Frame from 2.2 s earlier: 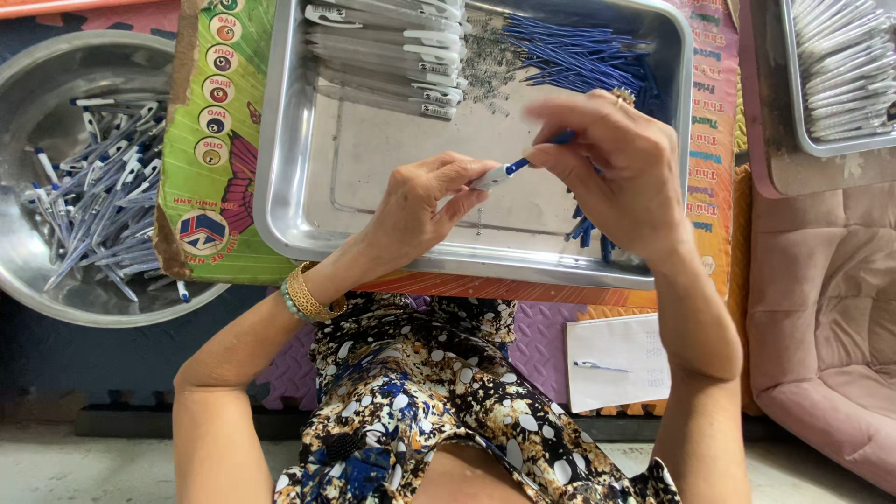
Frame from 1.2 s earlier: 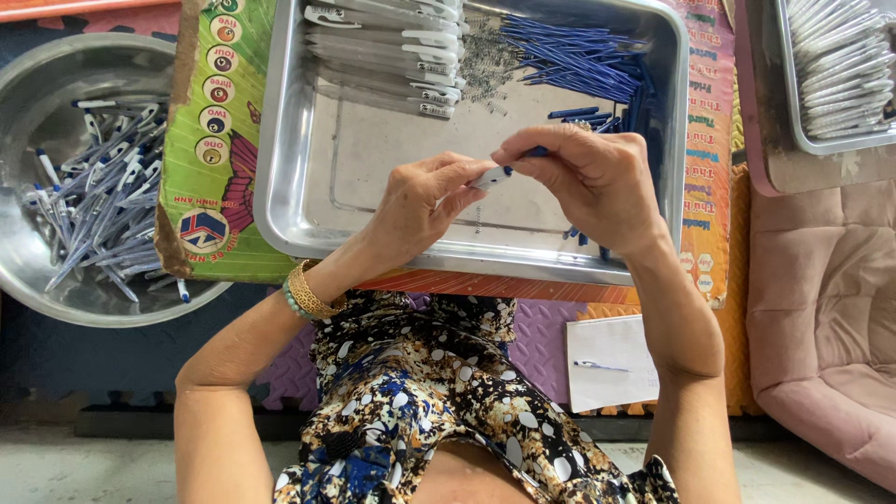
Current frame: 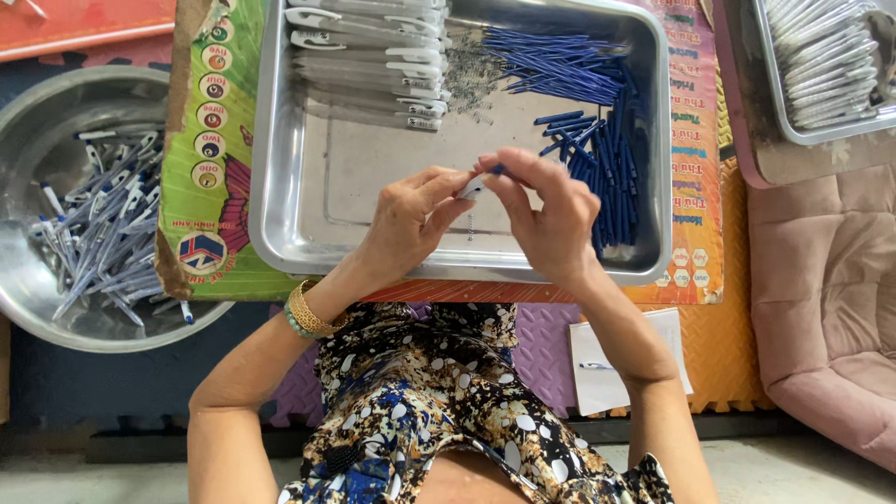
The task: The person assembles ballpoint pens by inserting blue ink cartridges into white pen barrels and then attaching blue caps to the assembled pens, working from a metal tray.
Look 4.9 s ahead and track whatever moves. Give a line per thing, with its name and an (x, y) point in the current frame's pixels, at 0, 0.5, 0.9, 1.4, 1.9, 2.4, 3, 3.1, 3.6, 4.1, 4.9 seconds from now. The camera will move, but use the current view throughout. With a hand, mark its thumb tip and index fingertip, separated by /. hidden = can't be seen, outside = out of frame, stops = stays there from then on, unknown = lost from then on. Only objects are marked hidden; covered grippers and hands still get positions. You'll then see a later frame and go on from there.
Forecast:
white pen barrel: (465, 192) (471, 192) (356, 148) (226, 173) (420, 183) (427, 182) (447, 155) (445, 159) (454, 170) (457, 180) (453, 174)
blue pen plunger cap: (494, 171) (497, 179) (385, 123) (227, 138) (445, 151) (470, 131) (465, 132) (461, 139) (491, 145) (507, 153) (517, 143)
left hand: (468, 199)/(481, 175) (470, 204)/(481, 182) (356, 167)/(363, 134) (224, 192)/(251, 189) (405, 179)/(427, 211) (430, 171)/(460, 184) (458, 170)/(459, 137) (442, 176)/(450, 151) (457, 179)/(476, 150) (462, 194)/(484, 164) (477, 184)/(485, 146)
right hand: (493, 175)/(503, 153) (488, 190)/(484, 162) (617, 135)/(611, 120) (537, 125)/(533, 102) (435, 183)/(439, 135) (512, 149)/(513, 94) (511, 152)/(499, 113) (525, 146)/(511, 108) (489, 139)/(484, 129) (508, 138)/(506, 146) (513, 137)/(514, 132)

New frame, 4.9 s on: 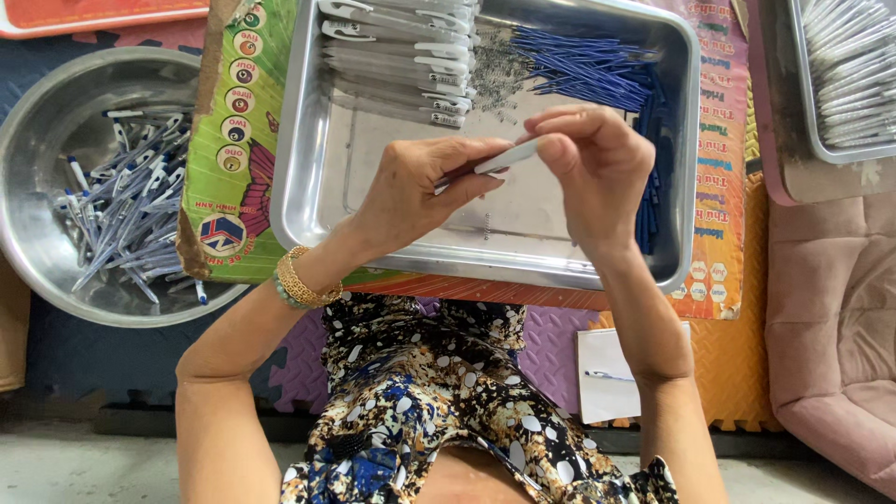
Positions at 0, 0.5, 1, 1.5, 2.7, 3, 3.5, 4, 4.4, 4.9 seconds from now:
white pen barrel: (473, 169) (471, 179) (482, 181) (473, 196) (485, 191) (486, 190) (355, 115) hidden hidden hidden
blue pen plunger cap: (540, 141) (544, 145) (548, 148) (553, 152) (533, 169) (523, 176) (373, 82) hidden hidden hidden
blue ink cartridge: hidden hidden hidden hidden hidden hidden hidden hidden (561, 78) (592, 93)
left hand: (497, 181)/(508, 143) (476, 190)/(492, 169) (489, 195)/(505, 177) (481, 214)/(496, 185) (491, 204)/(510, 181) (490, 198)/(512, 176) (342, 155)/(341, 116) (223, 127)/(199, 90) (491, 117)/(495, 120) (530, 111)/(527, 104)
right hand: (537, 135)/(538, 131) (493, 157)/(487, 148) (526, 150)/(514, 149) (602, 122)/(588, 115) (532, 158)/(541, 149) (524, 204)/(522, 153) (643, 89)/(637, 74) (579, 97)/(571, 81) (578, 89)/(575, 80) (616, 105)/(615, 97)

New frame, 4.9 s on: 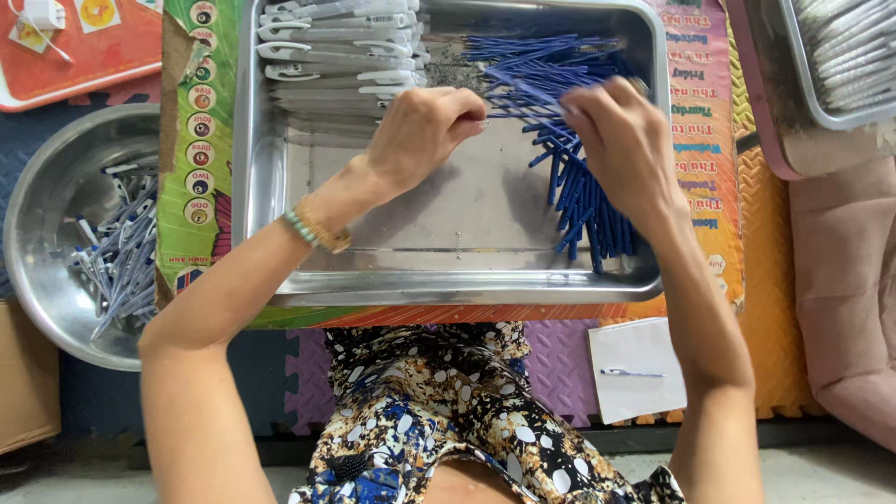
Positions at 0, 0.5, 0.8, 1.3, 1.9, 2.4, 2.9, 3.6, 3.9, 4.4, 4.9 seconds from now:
white pen barrel: (350, 122) (350, 122) (350, 122) (350, 122) (364, 151) (381, 168) (395, 177) (421, 175) (426, 187) (444, 196) (435, 203)
blue ink cartridge: (543, 101) (509, 177) (509, 177) (503, 184) (511, 204) (494, 200) (505, 195) (443, 213) (417, 221) hidden hidden
small metal spring: (489, 118) (459, 137) (464, 139) (470, 153) (469, 176) hidden hidden hidden hidden hidden hidden
blue pen plunger cap: hidden hidden hidden hidden hidden hidden hidden (545, 139) (536, 146) (511, 193) (538, 164)
left hand: (485, 125)/(480, 120) (455, 133)/(460, 125) (455, 129)/(460, 120) (470, 152)/(474, 137) (383, 151)/(387, 144) (402, 175)/(424, 173) (421, 180)/(445, 175) (435, 178)/(440, 153) (442, 182)/(448, 154) (467, 202)/(480, 163) (456, 207)/(479, 170)
right hand: (569, 110)/(568, 102) (553, 212)/(547, 199) (552, 212)/(547, 199) (537, 212)/(527, 208) (531, 218)/(523, 211) (537, 219)/(528, 212) (568, 200)/(551, 198) (545, 158)/(540, 156) (534, 153)/(534, 139) (490, 199)/(486, 179) (539, 165)/(540, 158)

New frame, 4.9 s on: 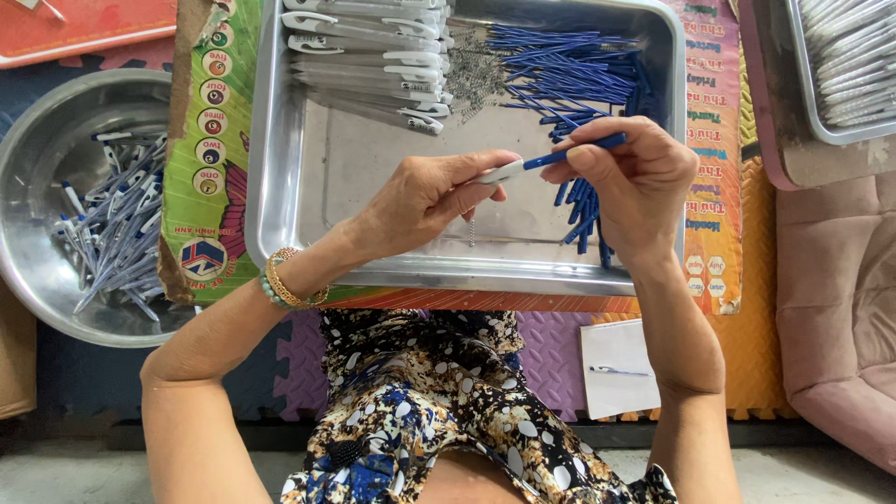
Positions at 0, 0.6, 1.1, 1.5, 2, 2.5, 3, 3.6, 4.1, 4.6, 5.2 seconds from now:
white pen barrel: (473, 182) (465, 182) (463, 187) (463, 182) (470, 169) (471, 183) (472, 190) (481, 181) (485, 178) (491, 186) (486, 174)
blue pen plunger cap: (573, 151) (557, 151) (551, 157) (544, 152) (535, 146) (535, 163) (535, 173) (529, 162) (528, 157) (537, 165) (531, 150)
left hand: (484, 191)/(510, 155) (480, 195)/(506, 156) (481, 198)/(506, 169) (483, 194)/(507, 161) (489, 183)/(513, 145) (486, 200)/(511, 158) (485, 206)/(512, 173) (478, 186)/(505, 165) (477, 174)/(501, 168) (489, 182)/(512, 176) (480, 171)/(505, 164)
right hand: (574, 152)/(574, 146) (563, 143)/(548, 135) (549, 153)/(541, 149) (563, 148)/(576, 101) (554, 168)/(544, 124) (535, 163)/(530, 150) (532, 169)/(532, 167) (526, 187)/(531, 150) (554, 155)/(541, 133) (535, 156)/(535, 151) (532, 159)/(530, 140)

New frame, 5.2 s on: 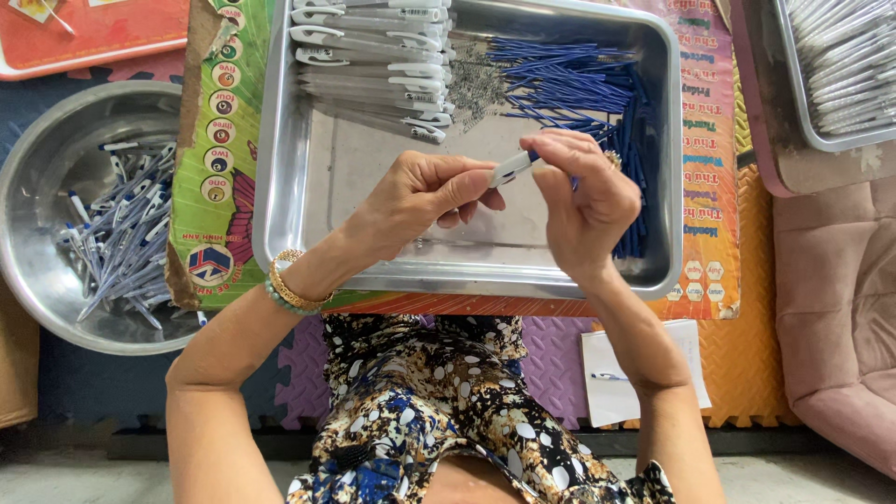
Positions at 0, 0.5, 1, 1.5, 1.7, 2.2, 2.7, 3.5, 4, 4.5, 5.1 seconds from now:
white pen barrel: (489, 179) (474, 194) (479, 201) (467, 202) (464, 204) (452, 209) (465, 199) (477, 197) (469, 191) (59, 170) hidden
blue pen plunger cap: (532, 155) (538, 147) (544, 156) (570, 145) (565, 146) (553, 143) (552, 156) (542, 167) (519, 155) (64, 122) hidden
blue ink cartridge: hidden hidden hidden hidden hidden hidden hidden hidden hidden (553, 113) (602, 110)
left hand: (483, 176)/(507, 169) (487, 168)/(509, 186) (493, 181)/(514, 186) (481, 186)/(506, 198) (477, 185)/(503, 199) (467, 181)/(499, 193) (470, 193)/(500, 188) (476, 194)/(499, 182) (474, 177)/(500, 169) (69, 179)/(63, 157) (449, 121)/(467, 126)
right hand: (534, 164)/(532, 145) (547, 145)/(540, 134) (557, 143)/(548, 150) (628, 113)/(616, 119) (620, 116)/(611, 122) (581, 129)/(575, 107) (567, 139)/(575, 141) (534, 165)/(544, 162) (526, 187)/(522, 142) (564, 117)/(568, 113) (607, 130)/(587, 125)

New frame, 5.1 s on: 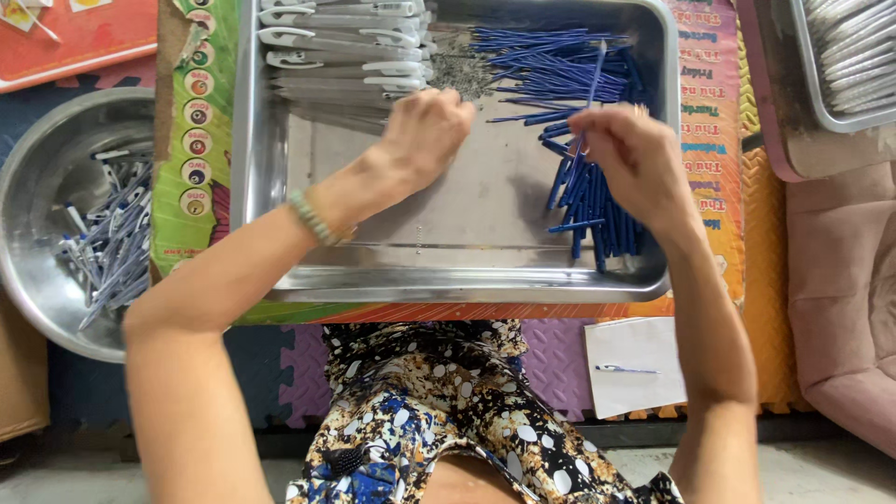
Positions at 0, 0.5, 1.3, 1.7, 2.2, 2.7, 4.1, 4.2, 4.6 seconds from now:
blue ink cartridge: (588, 109) (603, 216) (584, 203) (578, 206) (579, 210) (588, 223) (578, 224) (570, 224) (562, 219)
small metal spring: hidden hidden (479, 196) (483, 192) (490, 196) (488, 197) (484, 217) (485, 221) (494, 231)
left hand: (432, 122)/(452, 127) (474, 138)/(478, 129) (485, 177)/(483, 181) (480, 184)/(479, 189) (491, 198)/(480, 198) (481, 189)/(490, 186) (482, 216)/(493, 211) (485, 221)/(495, 215) (417, 150)/(421, 137)
right hand: (593, 130)/(572, 126) (584, 208)/(584, 206) (592, 209)/(587, 200) (584, 208)/(581, 199) (584, 211)/(583, 202) (587, 210)/(562, 210) (571, 222)/(577, 216) (558, 219)/(555, 218) (544, 216)/(542, 220)

